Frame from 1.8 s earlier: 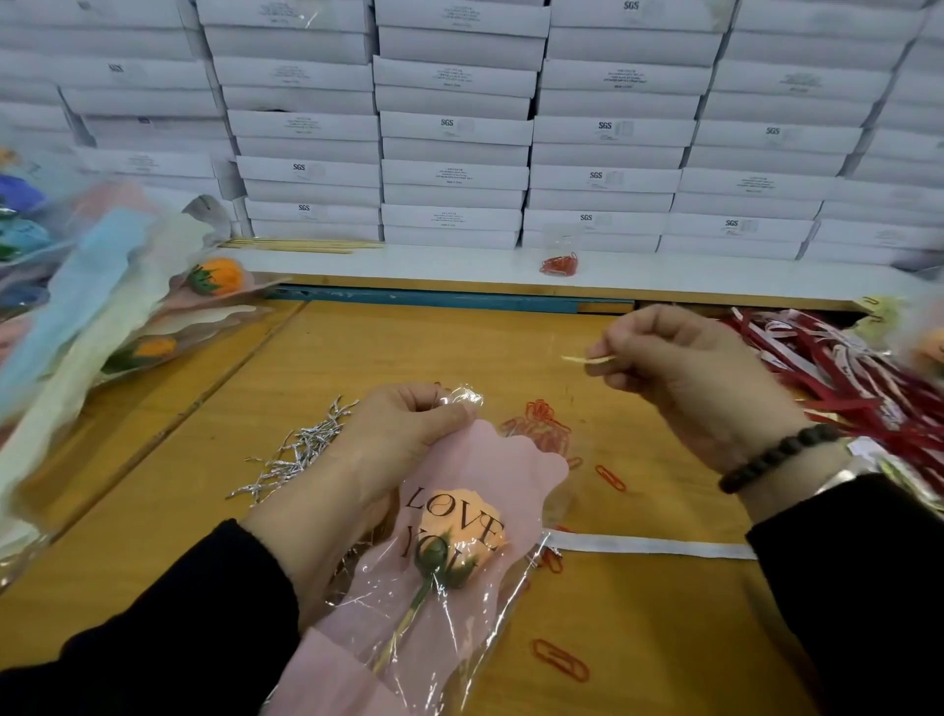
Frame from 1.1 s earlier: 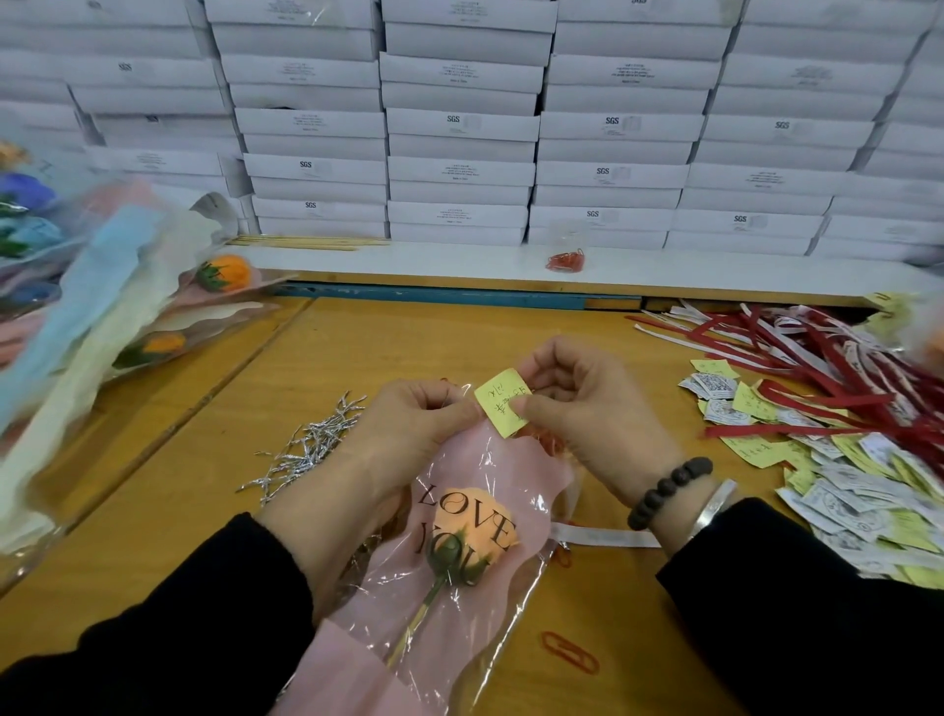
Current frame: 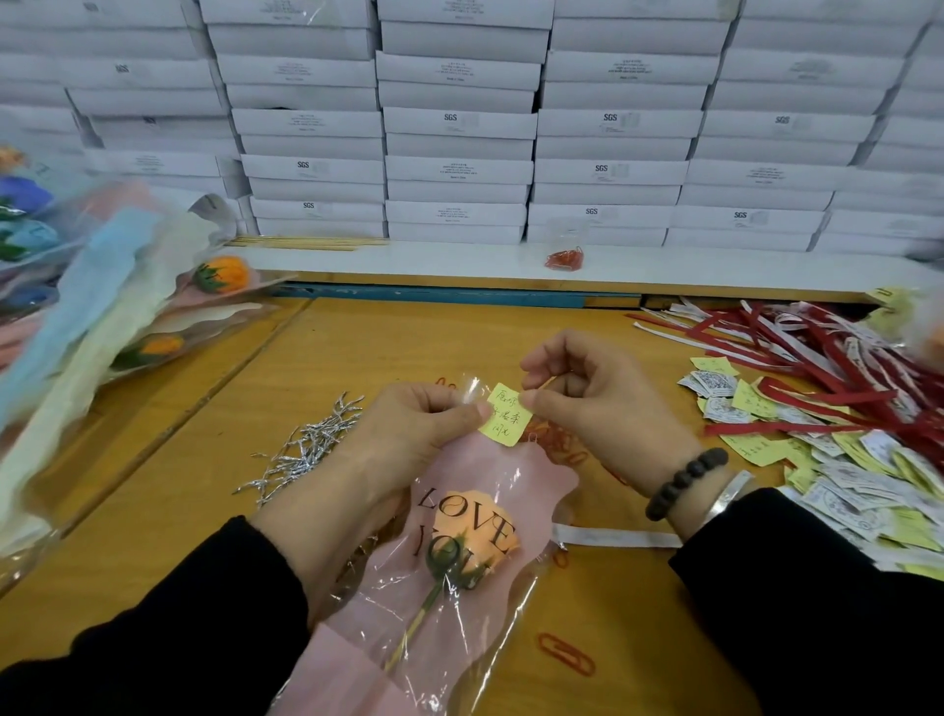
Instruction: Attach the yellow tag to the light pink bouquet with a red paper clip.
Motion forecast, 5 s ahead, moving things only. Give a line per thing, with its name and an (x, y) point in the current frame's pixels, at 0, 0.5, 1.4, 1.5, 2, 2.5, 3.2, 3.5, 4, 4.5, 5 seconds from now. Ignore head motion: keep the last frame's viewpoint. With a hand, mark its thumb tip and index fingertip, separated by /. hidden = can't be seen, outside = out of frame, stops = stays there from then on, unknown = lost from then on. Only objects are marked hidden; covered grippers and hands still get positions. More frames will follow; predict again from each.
yellow paper tag: (504, 415) (496, 416) (496, 422) (494, 423) (487, 424) (491, 425) (494, 425) stops
red paper clip: hidden hidden hidden hidden hidden (572, 423) (522, 393) stops
right hand: (515, 395)/(518, 368) (501, 391)/(499, 376) (494, 391)/(503, 409) (495, 385)/(503, 410) (575, 449)/(566, 439) (560, 411)/(560, 422) (521, 388)/(526, 374) (516, 389)/(523, 382) (520, 386)/(520, 381) (522, 401)/(515, 388) (519, 389)/(517, 381)

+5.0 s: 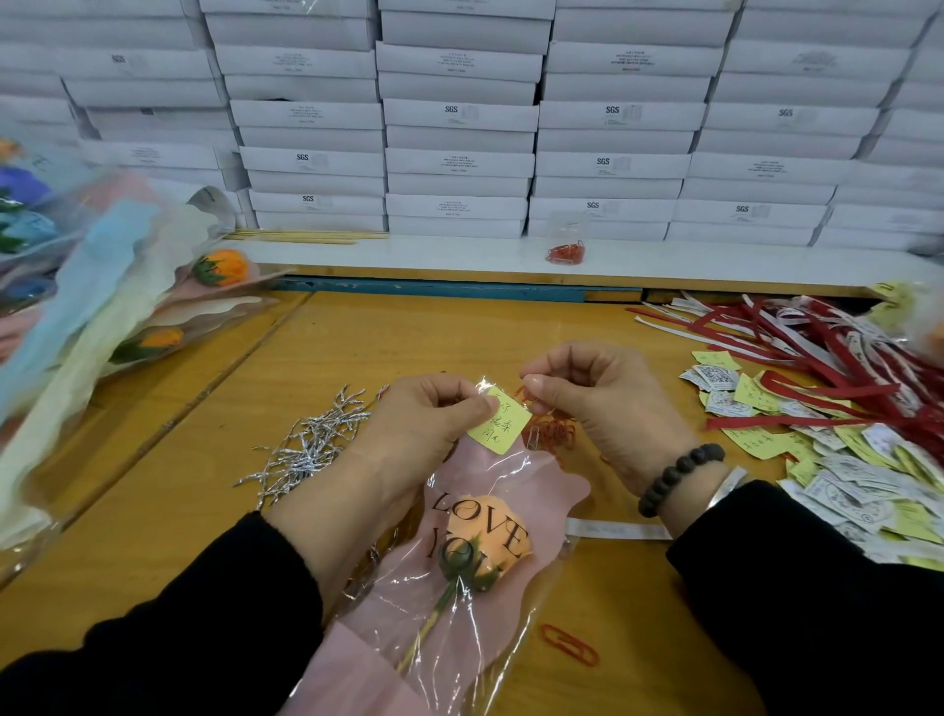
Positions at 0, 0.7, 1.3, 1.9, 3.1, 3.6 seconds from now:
light pink bouquet with orange rose: (437, 608) (437, 609) (436, 609) (438, 609) (488, 562) (441, 439)
yellow paper tag: (500, 421) (500, 422) (499, 422) (497, 420) (569, 367) (416, 293)
red paper clip: (524, 391) (521, 385) (513, 388) (506, 400) (579, 360) (422, 288)
left hand: (497, 402)/(498, 418) (497, 404)/(500, 419) (497, 405)/(500, 418) (494, 403)/(498, 414) (495, 553)/(514, 528) (442, 395)/(450, 382)
right hand: (521, 382)/(519, 374) (528, 389)/(517, 374) (514, 386)/(512, 375) (504, 388)/(501, 391) (583, 352)/(577, 345) (467, 395)/(492, 453)

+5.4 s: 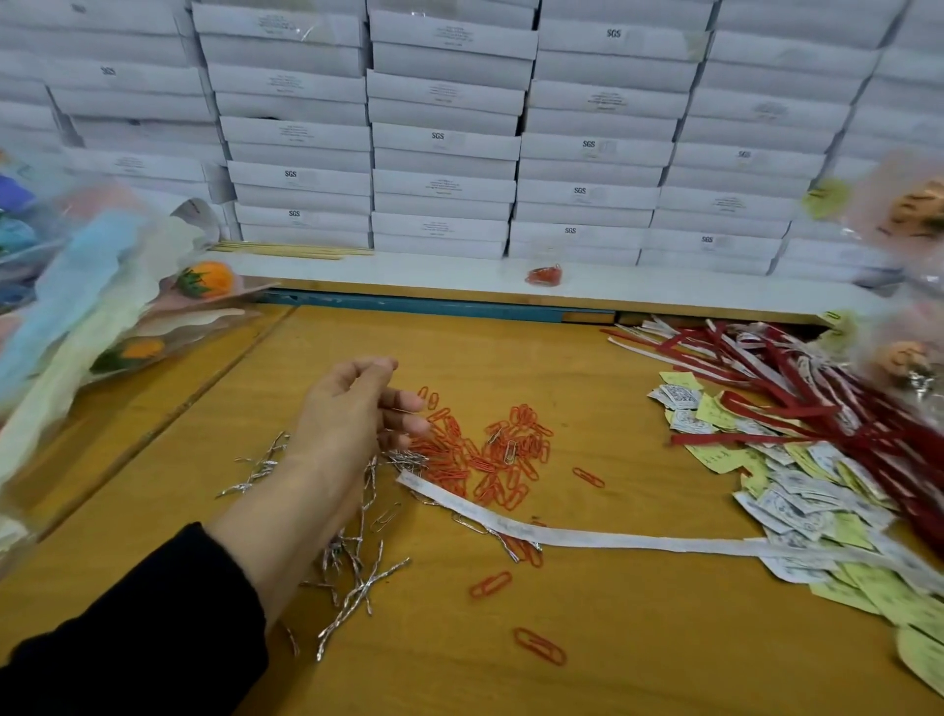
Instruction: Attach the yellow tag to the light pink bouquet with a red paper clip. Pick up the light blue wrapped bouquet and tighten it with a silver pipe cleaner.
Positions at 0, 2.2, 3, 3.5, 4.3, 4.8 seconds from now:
light blue wrapped bouquet: (44, 322) (29, 309) (463, 399) (520, 433) (501, 436) (500, 439)

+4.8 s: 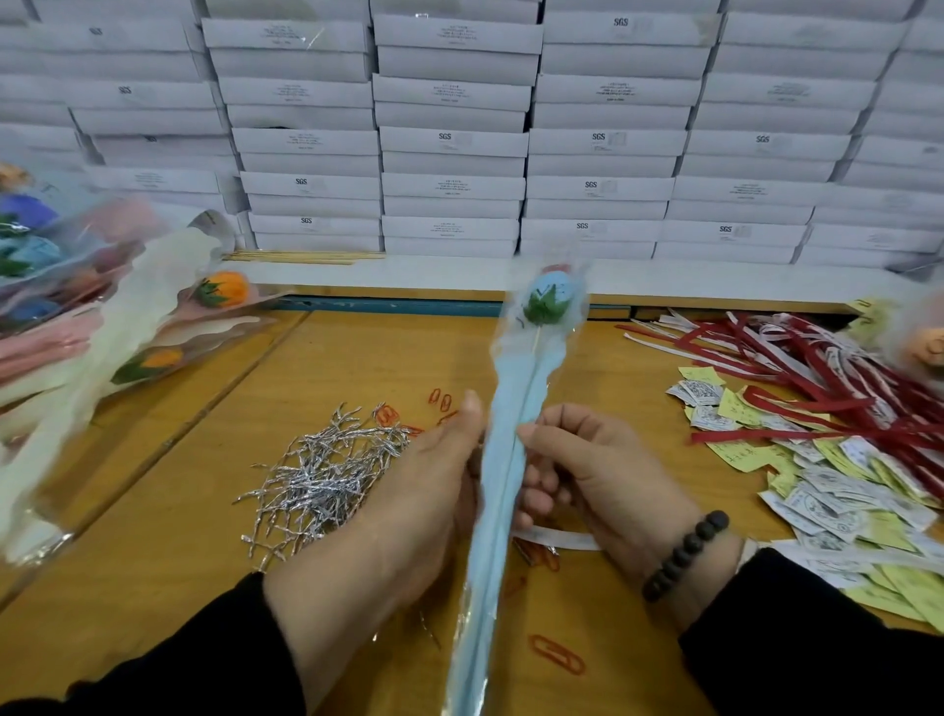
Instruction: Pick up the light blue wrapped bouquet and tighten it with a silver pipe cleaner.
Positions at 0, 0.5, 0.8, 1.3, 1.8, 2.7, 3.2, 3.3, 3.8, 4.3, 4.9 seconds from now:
left hand: (488, 396)/(542, 449) (483, 425)/(493, 442) (463, 407)/(477, 434) (479, 400)/(489, 434) (504, 428)/(495, 461) (497, 431)/(501, 454) (498, 438)/(494, 445) (499, 436)/(491, 444) (508, 447)/(497, 450) (492, 430)/(485, 433) (505, 440)/(498, 443)
right hand: (512, 430)/(523, 444) (511, 441)/(514, 443) (518, 432)/(503, 431) (496, 452)/(493, 438) (518, 435)/(517, 416) (501, 455)/(496, 427) (497, 459)/(492, 431) (497, 455)/(494, 428) (494, 454)/(495, 432) (505, 451)/(511, 450) (506, 451)/(508, 439)

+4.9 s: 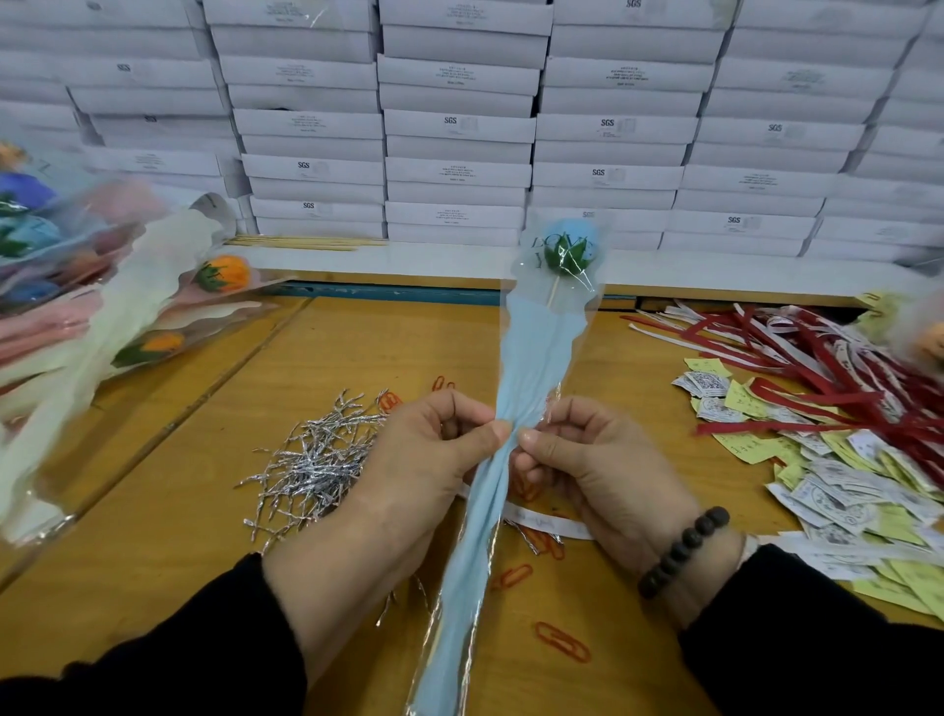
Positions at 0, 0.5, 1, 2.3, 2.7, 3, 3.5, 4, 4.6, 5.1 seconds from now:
light blue wrapped bouquet: (506, 440) (509, 444) (514, 441) (446, 436) (443, 433) (443, 432) (442, 432) (444, 433) (483, 440) (491, 442)
white printed ribbon: (578, 530) (578, 530) (578, 530) (578, 530) (770, 543) (749, 532) (767, 541) (756, 539) stops
silver pipe cleaner: hidden hidden hidden hidden hidden hidden (492, 472) (518, 479) (467, 403) (480, 417)
left hand: (510, 427)/(504, 430) (519, 434)/(512, 437) (529, 446)/(523, 444) (467, 414)/(450, 412) (463, 411)/(450, 406) (462, 407)/(451, 406) (459, 406)/(447, 407) (462, 409)/(451, 408) (498, 423)/(486, 428) (500, 416)/(495, 429)
right hand: (512, 438)/(513, 427) (512, 439)/(508, 422) (521, 441)/(512, 406) (501, 439)/(499, 428) (491, 510)/(510, 502) (524, 480)/(520, 493) (505, 461)/(495, 464) (507, 454)/(520, 462) (489, 417)/(496, 422) (500, 424)/(509, 441)

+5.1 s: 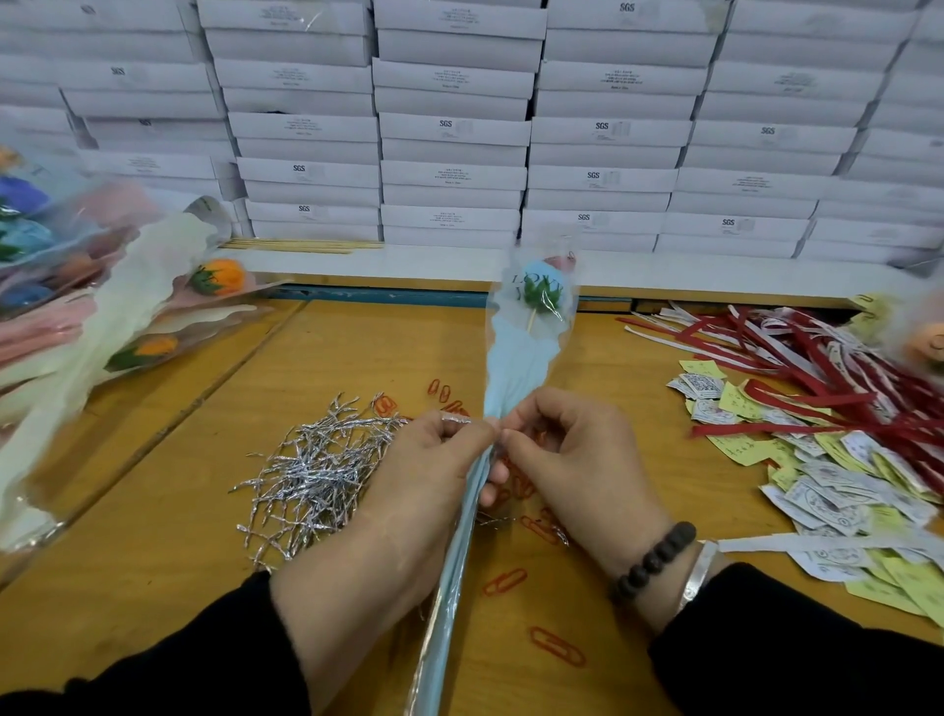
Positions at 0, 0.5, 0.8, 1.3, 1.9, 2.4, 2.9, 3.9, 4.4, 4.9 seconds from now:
silver pipe cleaner: (475, 421) (487, 424) (489, 422) (491, 423) (500, 426) (506, 430) (499, 427) (494, 427) (501, 416) (503, 423)
left hand: (495, 419)/(490, 432) (478, 417)/(490, 423) (483, 422)/(495, 432) (483, 408)/(473, 414) (506, 411)/(511, 444) (499, 415)/(515, 441) (487, 406)/(498, 439) (491, 410)/(500, 425) (505, 406)/(514, 416) (507, 420)/(510, 432)
right hand: (494, 427)/(503, 445) (496, 435)/(498, 442) (494, 441)/(500, 449) (494, 433)/(504, 436) (494, 430)/(505, 439) (508, 431)/(510, 413) (503, 432)/(494, 425) (492, 439)/(492, 433) (491, 430)/(482, 449) (488, 442)/(491, 447)

